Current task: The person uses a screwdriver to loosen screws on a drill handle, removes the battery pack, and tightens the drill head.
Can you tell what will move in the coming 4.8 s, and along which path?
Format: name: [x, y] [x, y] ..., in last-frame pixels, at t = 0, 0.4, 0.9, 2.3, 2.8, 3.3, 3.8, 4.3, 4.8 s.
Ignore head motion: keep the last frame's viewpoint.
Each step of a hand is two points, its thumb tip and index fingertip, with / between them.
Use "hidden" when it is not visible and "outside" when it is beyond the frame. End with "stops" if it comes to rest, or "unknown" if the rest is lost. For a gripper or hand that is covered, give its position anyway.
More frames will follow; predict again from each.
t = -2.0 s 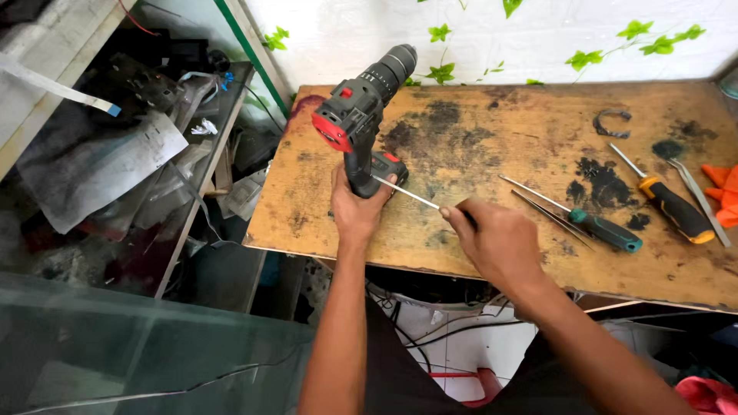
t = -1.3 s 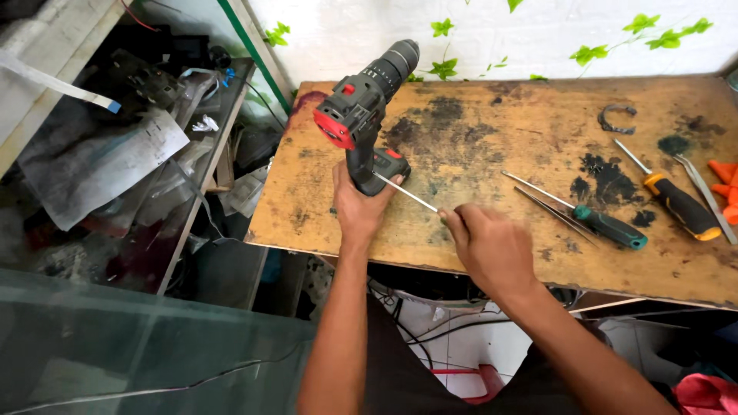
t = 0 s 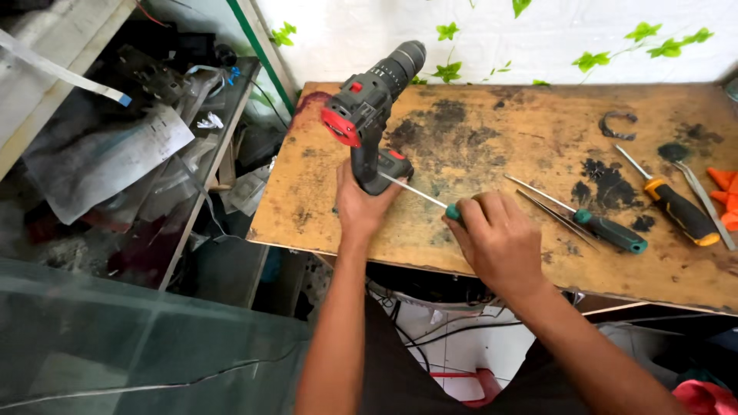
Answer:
grey and red cordless drill: [371, 119] [337, 106] [346, 107] [337, 107] [341, 110] [375, 121] [371, 123] stops
long screwdriver with green and black handle: [450, 210] [409, 195] [403, 190] [385, 182] [407, 187] [451, 209] [449, 211] [444, 218] [450, 209]
left hand: [409, 181]/[368, 162] [393, 159]/[361, 146] [389, 168]/[364, 146] [376, 161]/[359, 145] [384, 166]/[362, 149] [403, 179]/[367, 167] [403, 184]/[366, 165] [407, 190]/[364, 160] [404, 196]/[362, 162]
right hand: [449, 223]/[460, 211] [404, 207]/[408, 185] [406, 216]/[413, 192] [377, 197]/[416, 191] [403, 205]/[432, 194] [450, 224]/[460, 204] [447, 216]/[449, 204] [447, 221]/[456, 209] [461, 209]/[462, 200]

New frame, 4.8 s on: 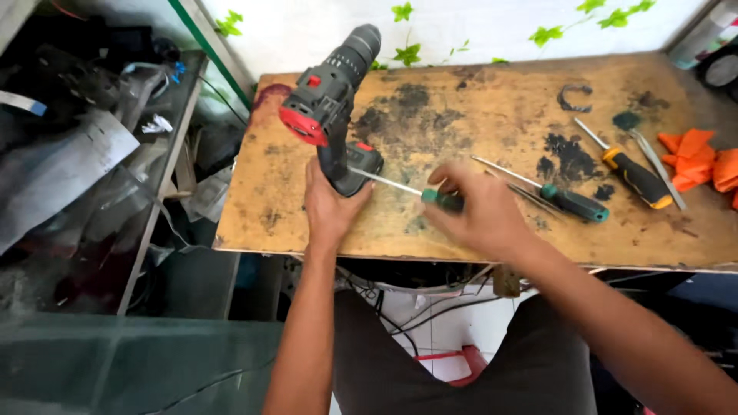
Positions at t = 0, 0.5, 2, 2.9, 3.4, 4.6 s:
long screwdriver with green and black handle: [423, 195] [421, 189] [424, 191] [424, 192] [415, 198] [609, 386]
left hand: [376, 185]/[329, 154] [377, 188]/[331, 156] [375, 169]/[332, 156] [378, 169]/[336, 156] [378, 171]/[335, 154] [551, 137]/[549, 136]
right hand: [434, 194]/[434, 185] [427, 223]/[429, 190] [430, 213]/[417, 202] [436, 205]/[425, 199] [418, 206]/[416, 198] [613, 410]/[610, 390]

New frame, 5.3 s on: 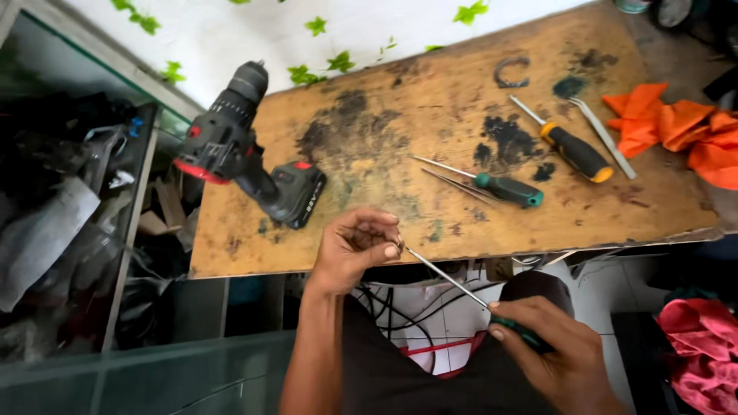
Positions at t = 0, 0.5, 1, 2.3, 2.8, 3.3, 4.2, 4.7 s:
grey and red cordless drill: [244, 156] [244, 156] [244, 156] [241, 143] [246, 141] stops
long screwdriver with green and black handle: [485, 307] [454, 313] [439, 311] [379, 209] [370, 201] [364, 192] [365, 182] [365, 185]
small screw: [400, 243] [367, 259] [348, 274] [313, 175] [305, 170] [301, 169] hidden hidden
left hand: [392, 246]/[391, 222] [361, 263]/[359, 230] [348, 277]/[355, 244] [304, 192]/[217, 180] [313, 187]/[271, 175] [312, 187]/[272, 176] [310, 182]/[278, 173] [309, 182]/[283, 170]
right hand: [495, 331]/[491, 309] [463, 338]/[460, 317] [450, 335]/[443, 313] [388, 221]/[379, 210] [376, 214]/[371, 203] [370, 206]/[365, 193] [373, 197]/[373, 180] [367, 186]/[385, 189]

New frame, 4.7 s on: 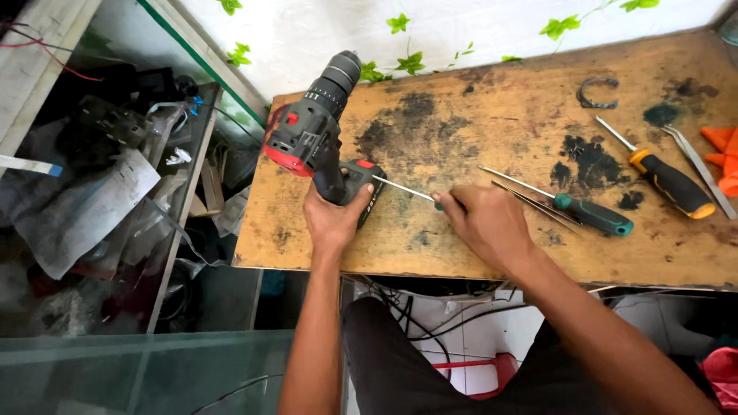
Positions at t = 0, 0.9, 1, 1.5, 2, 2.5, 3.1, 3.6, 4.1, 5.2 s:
left hand: [373, 190]/[345, 174] [374, 198]/[341, 175] [374, 199]/[341, 173] [374, 199]/[342, 173] [373, 201]/[342, 174] stops
right hand: [440, 202]/[456, 207] [437, 208]/[447, 193] [435, 198]/[450, 196] [431, 217]/[445, 185] [434, 202]/[449, 197] [440, 210]/[447, 195] [437, 201]/[445, 194] [440, 207]/[441, 191] [432, 212]/[437, 199] [435, 210]/[440, 207]

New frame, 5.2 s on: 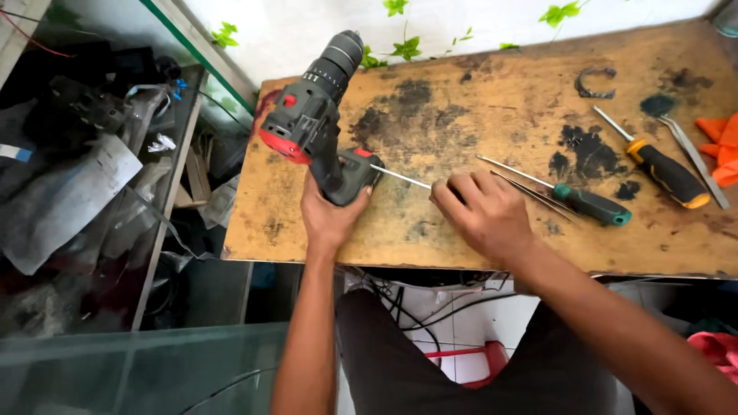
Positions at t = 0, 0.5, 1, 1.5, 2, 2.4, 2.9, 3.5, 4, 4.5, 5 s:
long screwdriver with green and black handle: [432, 189] [428, 191] [427, 191] [427, 192] [427, 192] [431, 190] [430, 190] [637, 312] [679, 381] [633, 347] [537, 333]
left hand: [370, 194]/[336, 166] [370, 194]/[336, 166] [371, 191]/[333, 164] [377, 188]/[325, 155] [372, 185]/[320, 156] [375, 195]/[322, 156] [377, 196]/[323, 159] [409, 193]/[376, 186] [568, 138]/[569, 141] [529, 142]/[526, 141] [426, 250]/[426, 240]
right hand: [435, 198]/[440, 195] [436, 204]/[432, 194] [433, 204]/[426, 190] [438, 206]/[430, 195] [429, 199]/[427, 188] [431, 199]/[432, 187] [436, 198]/[430, 184] [626, 334]/[631, 308] [687, 400]/[689, 381] [640, 368]/[630, 338] [548, 357]/[542, 326]

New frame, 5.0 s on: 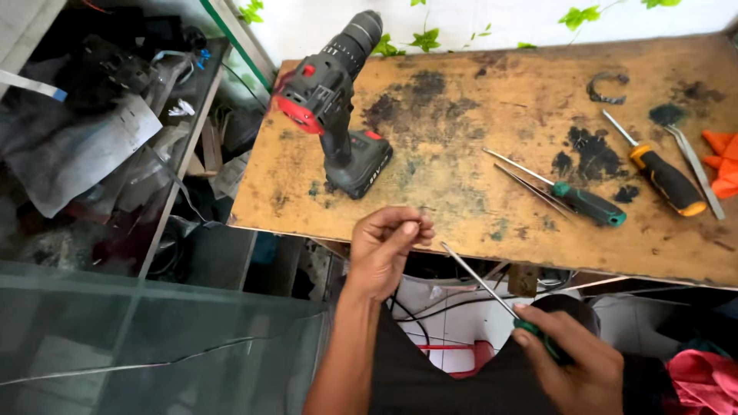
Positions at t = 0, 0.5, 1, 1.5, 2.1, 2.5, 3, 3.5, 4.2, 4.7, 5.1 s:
long screwdriver with green and black handle: [514, 316] [478, 311] [431, 267] [405, 223] [411, 215] [412, 209] [414, 206] [420, 203] [416, 204] stops
small screw: [420, 228] [394, 245] [373, 213] [361, 189] hidden hidden hidden hidden hidden hidden hidden
left hand: [416, 227]/[418, 219] [388, 245]/[389, 222] [373, 214]/[348, 219] [358, 191]/[337, 201] [363, 192]/[319, 145] [363, 185]/[320, 148] [361, 187]/[320, 153] [362, 187]/[321, 153] [366, 186]/[323, 154] [363, 188]/[328, 161] [363, 189]/[327, 161]
right hand: [522, 340]/[519, 309] [482, 332]/[482, 296] [437, 280]/[437, 259] [408, 238]/[408, 230] [414, 227]/[421, 214] [412, 223]/[425, 211] [415, 207]/[425, 203] [419, 223]/[434, 192] [416, 221]/[430, 195] [413, 214]/[418, 202] [408, 210]/[414, 200]

